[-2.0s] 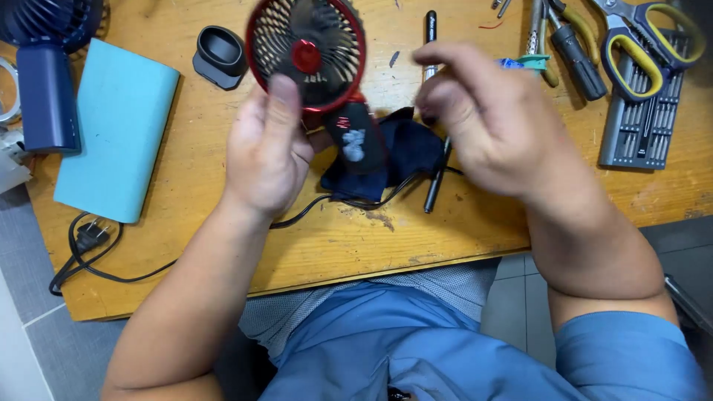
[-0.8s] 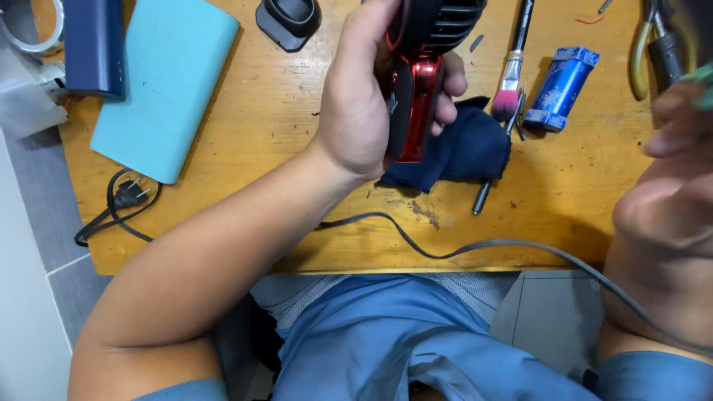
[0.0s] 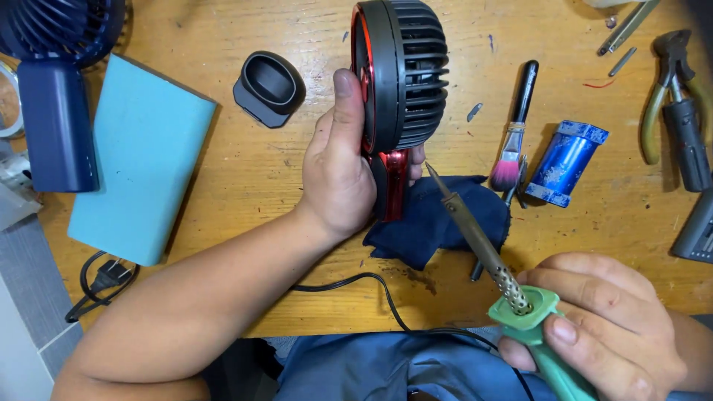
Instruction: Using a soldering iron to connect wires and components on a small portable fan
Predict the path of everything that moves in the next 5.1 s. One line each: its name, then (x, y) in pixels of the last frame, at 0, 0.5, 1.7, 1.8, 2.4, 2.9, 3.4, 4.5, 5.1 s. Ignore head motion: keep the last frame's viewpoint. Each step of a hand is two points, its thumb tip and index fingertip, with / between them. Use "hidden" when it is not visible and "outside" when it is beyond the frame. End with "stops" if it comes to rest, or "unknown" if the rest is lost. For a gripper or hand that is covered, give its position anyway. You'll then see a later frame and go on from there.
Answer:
red and black portable fan: (396, 117) (405, 124) (406, 124) (406, 123) (400, 118) (388, 107) (391, 109) (388, 104) (382, 98)
green-handled soldering iron: (524, 311) (501, 292) (502, 294) (502, 294) (498, 299) (498, 298) (490, 288) (488, 298) (485, 310)
left hand: (341, 79)/(418, 103) (354, 86)/(426, 110) (358, 83)/(425, 124) (355, 81)/(424, 134) (350, 76)/(420, 105) (336, 65)/(418, 94) (338, 67)/(420, 100) (335, 61)/(415, 97) (327, 59)/(412, 71)
right hand: (497, 354)/(547, 321) (478, 327)/(524, 301) (481, 331)/(521, 302) (480, 334)/(520, 302) (474, 332)/(517, 307) (475, 336)/(520, 310) (477, 330)/(510, 302) (472, 337)/(506, 304) (470, 352)/(502, 317)

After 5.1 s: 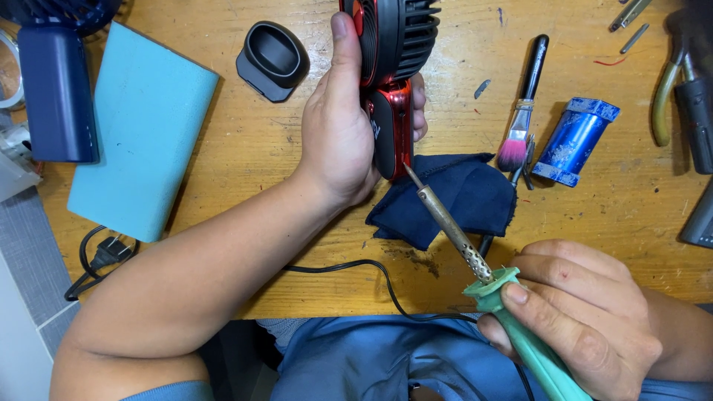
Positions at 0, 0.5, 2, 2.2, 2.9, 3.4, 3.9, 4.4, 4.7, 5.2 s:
red and black portable fan: (390, 69) (389, 66) (438, 41) (438, 38) (435, 35) (435, 33) (432, 31) (433, 30) (440, 37) (512, 157)
green-handled soldering iron: (492, 286) (494, 291) (556, 295) (557, 295) (554, 295) (554, 294) (552, 293) (550, 293) (705, 335) (701, 257)
left hand: (335, 23)/(420, 44) (332, 19)/(419, 56) (421, 82)/(463, 53) (420, 81)/(463, 57) (416, 75)/(459, 56) (418, 73)/(460, 62) (418, 70)/(458, 55) (418, 68)/(460, 55) (432, 86)/(455, 79) (507, 218)/(498, 241)
right hand: (476, 331)/(510, 293) (477, 335)/(510, 300) (526, 285)/(586, 278) (529, 278)/(584, 277) (530, 282)/(579, 277) (528, 294)/(577, 278) (524, 299)/(575, 281) (521, 309)/(568, 278) (624, 308)/(563, 254) (508, 247)/(596, 256)

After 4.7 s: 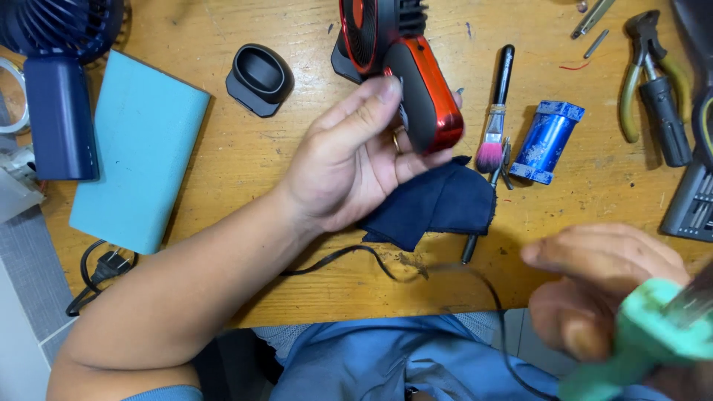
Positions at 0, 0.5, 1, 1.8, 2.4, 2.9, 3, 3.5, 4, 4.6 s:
red and black portable fan: (401, 56) (475, 161) (461, 179) (428, 131) (429, 131) (428, 128) (430, 128) (430, 127) stops
green-handled soldering iron: (663, 317) (650, 244) (643, 231) (587, 326) (559, 319) stops
left hand: (397, 99)/(419, 93) (472, 217)/(468, 240) (455, 199)/(486, 146) (443, 149)/(439, 76) (444, 153)/(437, 75) (445, 147)/(437, 72) (445, 148)/(438, 73) (445, 147)/(438, 71) (409, 148)/(440, 71) (406, 144)/(438, 70)
right hand: (589, 297)/(535, 250) (481, 245)/(557, 248) (626, 286)/(517, 193) (536, 303)/(614, 329) (515, 325)/(572, 320) (515, 330)/(569, 322) (514, 326)/(572, 320) (514, 322)/(567, 317) stops

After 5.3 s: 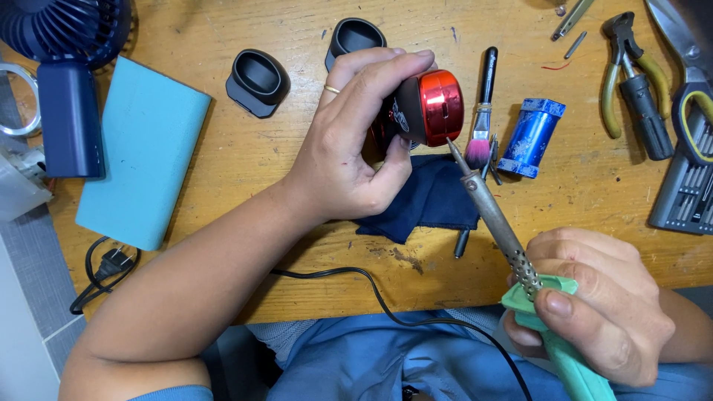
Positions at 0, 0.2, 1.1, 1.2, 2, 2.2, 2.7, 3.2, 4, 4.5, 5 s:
red and black portable fan: (416, 113) (415, 111) (414, 104) (413, 103) (414, 98) (415, 97) (416, 99) (416, 97) (412, 98) stops
green-handled soldering iron: (539, 296) (537, 296) (526, 282) (525, 281) (517, 264) (518, 262) (515, 255) (510, 252) (506, 251) (499, 249) (493, 246)
left hand: (393, 140)/(420, 65) (394, 140)/(419, 64) (398, 138)/(414, 54) (398, 137)/(414, 54) (405, 135)/(402, 50) (409, 138)/(403, 50) (415, 142)/(400, 47) (415, 143)/(396, 45) (404, 130)/(390, 41) (401, 124)/(388, 37) (400, 123)/(385, 36)
right hand: (504, 314)/(542, 294) (502, 313)/(538, 294) (498, 312)/(523, 279) (498, 308)/(525, 279) (491, 296)/(512, 261) (490, 289)/(511, 256) (489, 283)/(507, 248) (486, 280)/(503, 245) (484, 276)/(498, 243) (481, 274)/(492, 240) (476, 272)/(486, 234)

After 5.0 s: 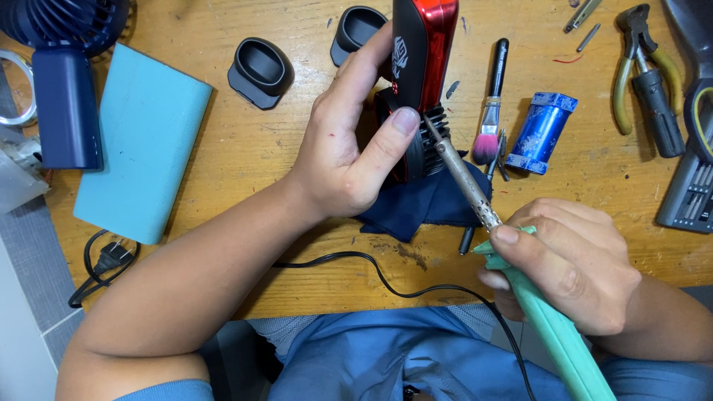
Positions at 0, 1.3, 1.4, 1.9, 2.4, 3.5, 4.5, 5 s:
red and black portable fan: (417, 89) (417, 142) (400, 118) (379, 155) (392, 198) (377, 227) (421, 190) (387, 171)
green-handled soldering iron: (504, 243) (579, 113) (579, 117) (571, 156) (571, 156) (571, 156) (571, 156) (600, 143)
left hand: (409, 114)/(395, 22) (418, 152)/(444, 92) (404, 117)/(422, 58) (347, 92)/(383, 85) (379, 165)/(396, 145) (384, 246)/(391, 190) (401, 228)/(398, 196) (359, 186)/(389, 217)
right hand: (485, 269)/(497, 230) (588, 150)/(577, 73) (590, 151)/(578, 76) outside/(438, 385) outside (537, 245)/(590, 189) (543, 220)/(600, 113) (591, 179)/(572, 158)

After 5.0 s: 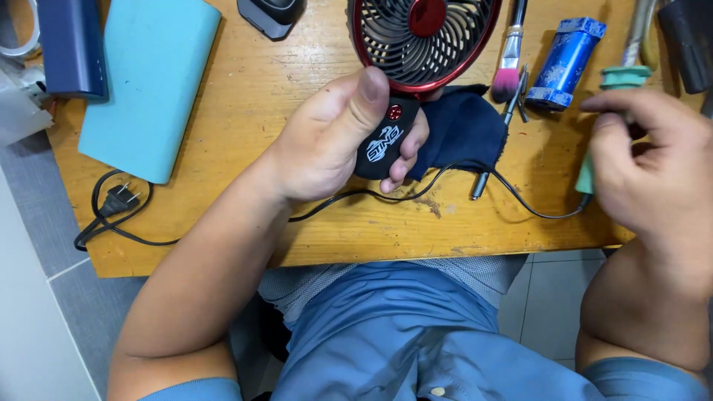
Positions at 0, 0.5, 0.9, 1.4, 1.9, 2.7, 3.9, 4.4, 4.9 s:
red and black portable fan: (410, 72) (390, 48) (393, 32) (398, 30) (396, 27) (389, 22) (412, 24) (393, 16) (372, 5)
green-handled soldering iron: (624, 80) (607, 133) (590, 190) (551, 196) (549, 199) (573, 225) (547, 207) (538, 195) (527, 199)
left hand: (383, 76)/(408, 137) (361, 63)/(416, 57) (364, 67)/(404, 35) (369, 81)/(395, 31) (366, 77)/(391, 24) (375, 80)/(370, 16) (370, 96)/(367, 9) (382, 85)/(380, 8) (370, 70)/outside

